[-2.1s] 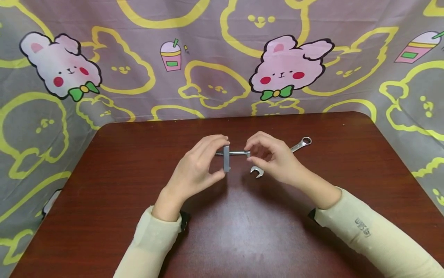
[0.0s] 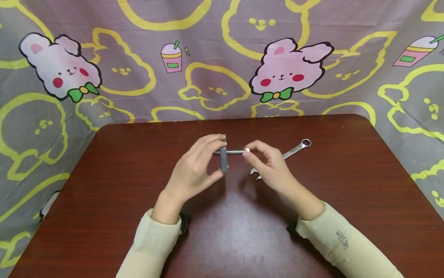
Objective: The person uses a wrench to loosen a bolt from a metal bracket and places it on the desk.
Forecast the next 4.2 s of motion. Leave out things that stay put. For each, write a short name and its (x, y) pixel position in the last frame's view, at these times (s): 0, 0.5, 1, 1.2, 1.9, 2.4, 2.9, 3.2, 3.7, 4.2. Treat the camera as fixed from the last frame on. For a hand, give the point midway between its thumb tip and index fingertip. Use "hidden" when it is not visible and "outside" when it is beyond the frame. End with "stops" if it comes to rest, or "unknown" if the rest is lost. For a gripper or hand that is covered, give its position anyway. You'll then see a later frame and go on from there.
gray metal bracket: (223, 158) (223, 158) (225, 157) (224, 156) (222, 155) stops
silver hex bolt: (234, 152) (234, 153) (236, 151) (235, 150) (233, 148) stops
left hand: (223, 155) (222, 155) (223, 153) (223, 153) (220, 152) stops
right hand: (244, 154) (244, 154) (246, 149) (246, 151) (242, 148) (244, 137) (240, 138) (241, 140) stops

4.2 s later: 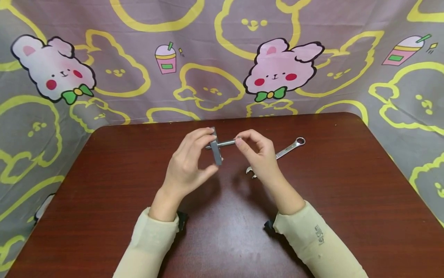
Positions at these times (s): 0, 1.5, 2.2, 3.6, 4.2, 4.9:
gray metal bracket: (216, 151) (217, 153) (216, 152) (218, 154) (222, 159) (219, 156)
silver hex bolt: (226, 144) (229, 146) (228, 146) (230, 147) (234, 153) (232, 149)
left hand: (216, 147) (215, 149) (215, 150) (217, 151) stops
right hand: (235, 140) (237, 143) (241, 140) (241, 147) stops

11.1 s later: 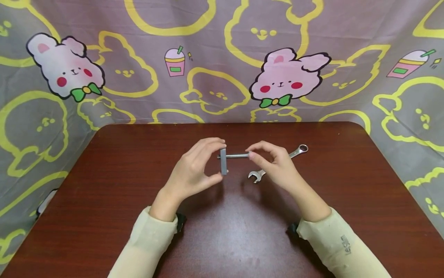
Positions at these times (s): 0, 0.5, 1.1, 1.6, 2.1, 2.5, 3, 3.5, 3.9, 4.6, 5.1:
right hand: (248, 154) (247, 158) (249, 159) (252, 161) stops

